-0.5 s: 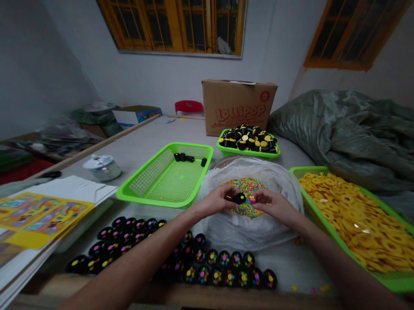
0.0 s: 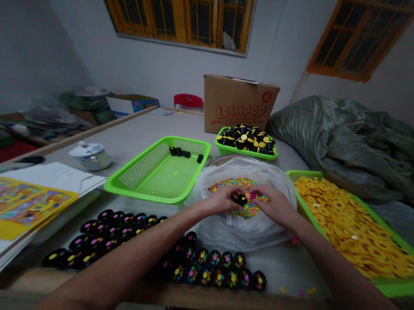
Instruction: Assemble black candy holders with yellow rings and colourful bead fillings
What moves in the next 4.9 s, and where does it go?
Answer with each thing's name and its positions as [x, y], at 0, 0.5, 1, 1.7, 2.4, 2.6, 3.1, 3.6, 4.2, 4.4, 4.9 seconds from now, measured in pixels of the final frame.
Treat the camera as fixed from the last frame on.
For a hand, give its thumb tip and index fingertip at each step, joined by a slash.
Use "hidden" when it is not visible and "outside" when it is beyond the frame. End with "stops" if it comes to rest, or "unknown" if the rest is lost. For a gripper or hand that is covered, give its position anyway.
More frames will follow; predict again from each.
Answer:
small pink scoop: [253, 195] [245, 198] [247, 199] [255, 208] [243, 197] [245, 202] [261, 206] [256, 206] [247, 205] [248, 204] [236, 203]
black candy holder with yellow centre: [240, 199] [239, 201] [237, 202] [238, 198] [236, 198] [236, 198] [253, 212] [255, 260] [252, 264] stops
left hand: [241, 211]/[247, 198] [240, 212]/[243, 200] [235, 210]/[241, 201] [242, 207]/[239, 192] [238, 207]/[240, 197] [238, 207]/[239, 197] [258, 227]/[260, 210] [255, 267]/[264, 263] [212, 163]/[216, 166] [197, 158]/[203, 156] [194, 164]/[194, 156]
right hand: [252, 199]/[249, 195] [252, 199]/[242, 194] [251, 201]/[246, 197] [254, 206]/[252, 202] [244, 197]/[240, 195] [243, 196]/[236, 194] [262, 206]/[257, 204] [265, 206]/[258, 205] [247, 204]/[244, 205] [248, 204]/[245, 204] [238, 205]/[232, 205]

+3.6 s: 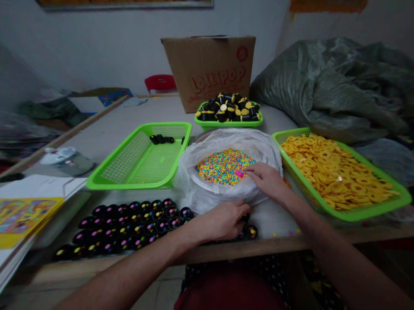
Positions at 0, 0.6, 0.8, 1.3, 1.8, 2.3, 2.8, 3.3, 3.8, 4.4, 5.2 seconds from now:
small pink scoop: [240, 173] [235, 174] [235, 173] [223, 175] [217, 171] [233, 166] [229, 165] hidden hidden [235, 174] [242, 172]
black candy holder with yellow centre: [182, 139] [181, 141] [181, 141] [175, 143] [196, 156] [225, 172] [224, 172] [218, 168] [220, 168] [222, 170] [266, 222]
left hand: [243, 223]/[252, 218] [182, 140]/[190, 142] [175, 140]/[182, 137] [175, 147]/[173, 139] [194, 165]/[192, 150] [223, 180]/[229, 168] [223, 180]/[227, 169] [216, 176]/[219, 165] [218, 175]/[220, 165] [220, 176]/[223, 166] [264, 231]/[272, 222]
right hand: [248, 171]/[242, 171] [235, 173]/[232, 175] [236, 173]/[233, 174] [226, 176]/[219, 178] [216, 177]/[217, 172] [233, 169]/[229, 166] [236, 166]/[227, 164] [228, 182]/[227, 186] [228, 182]/[225, 184] [229, 163]/[225, 162] [240, 165]/[237, 167]

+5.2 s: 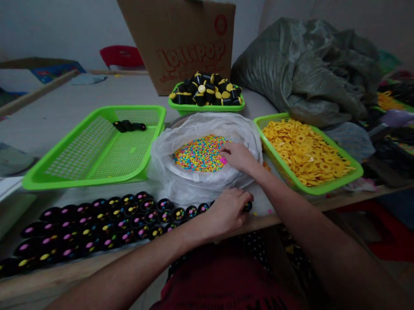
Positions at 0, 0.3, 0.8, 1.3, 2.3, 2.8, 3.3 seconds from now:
small pink scoop: [224, 160] [224, 162] [220, 165] [218, 164] [209, 156] [211, 156] [207, 157]
black candy holder with yellow centre: [247, 206] [247, 216] stops
black candy holder with pink centre: [140, 127] [140, 127] [140, 127] [140, 131] [194, 157] [206, 161] [205, 161]
left hand: [245, 214]/[252, 205] [248, 231]/[253, 216] [123, 124]/[126, 120] [140, 133]/[140, 130] [194, 164]/[199, 153] [207, 169]/[209, 160] [207, 169]/[211, 160]
right hand: [221, 153]/[219, 155] [221, 154]/[218, 155] [221, 167]/[219, 168] [218, 164]/[214, 163] [207, 161]/[207, 156] [213, 157]/[207, 155] [213, 157]/[205, 155]

